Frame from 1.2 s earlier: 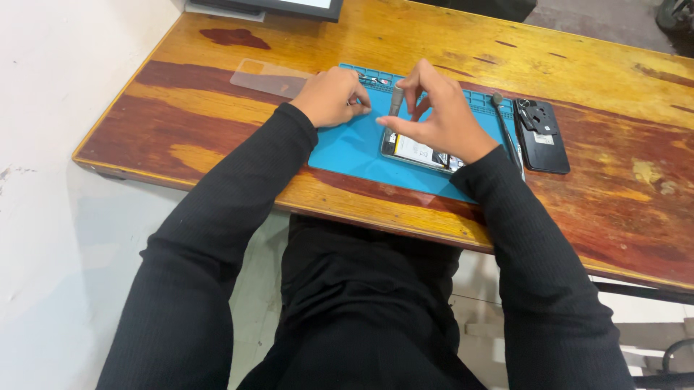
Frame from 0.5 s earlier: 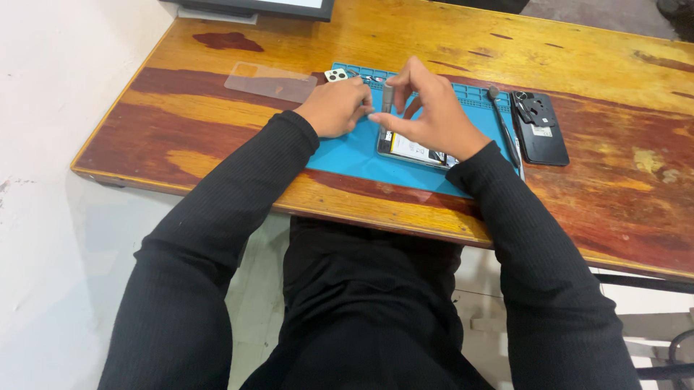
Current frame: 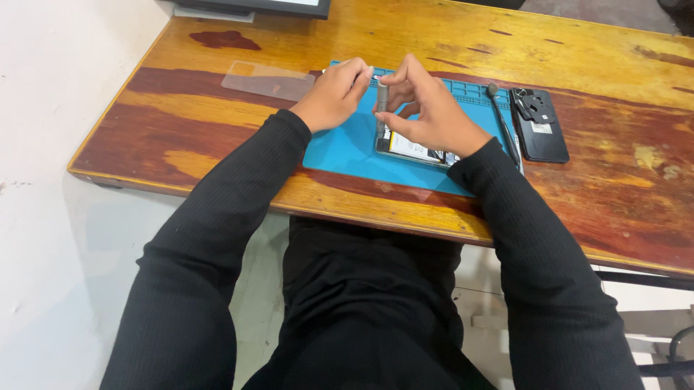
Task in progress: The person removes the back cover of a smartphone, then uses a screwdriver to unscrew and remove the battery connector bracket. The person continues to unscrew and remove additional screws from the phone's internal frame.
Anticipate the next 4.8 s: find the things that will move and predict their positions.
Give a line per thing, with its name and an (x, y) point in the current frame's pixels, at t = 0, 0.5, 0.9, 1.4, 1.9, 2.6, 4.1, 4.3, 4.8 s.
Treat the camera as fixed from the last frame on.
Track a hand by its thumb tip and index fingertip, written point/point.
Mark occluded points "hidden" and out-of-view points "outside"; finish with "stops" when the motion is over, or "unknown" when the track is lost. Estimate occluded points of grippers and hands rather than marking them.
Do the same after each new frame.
gray precision screwdriver: (382, 101) (398, 81) (421, 60) (419, 56) (419, 57) (416, 58) (400, 89) stops
left hand: (370, 73)/(363, 80) (377, 88)/(367, 96) (382, 98)/(379, 100) (381, 80)/(378, 96) (382, 85)/(380, 96) (384, 84)/(383, 98) (383, 131)/(390, 125) (383, 141)/(386, 124) (383, 144)/(387, 125)
right hand: (378, 118)/(390, 85) (395, 89)/(409, 61) (416, 66)/(436, 39) (414, 65)/(445, 40) (414, 65)/(445, 41) (411, 66)/(441, 43) (396, 94)/(412, 65) (393, 97)/(409, 68) (395, 93)/(417, 74)

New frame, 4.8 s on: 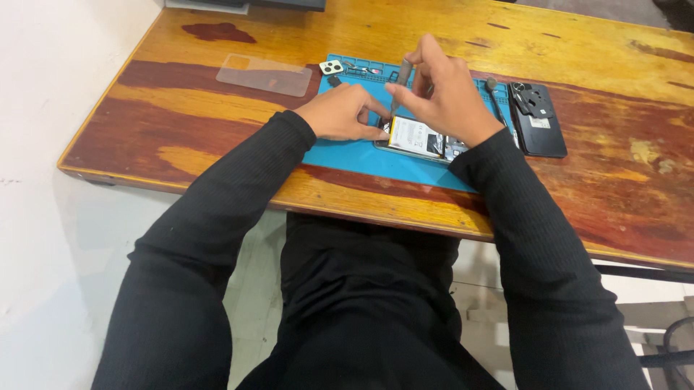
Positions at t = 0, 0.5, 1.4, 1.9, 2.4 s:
small black phone component: (334, 80) (334, 80) (334, 80) (352, 88) (368, 96)
left hand: (381, 139)/(386, 120) (381, 140)/(384, 120) (343, 81)/(345, 75) (349, 102)/(347, 95) (343, 109)/(338, 92)

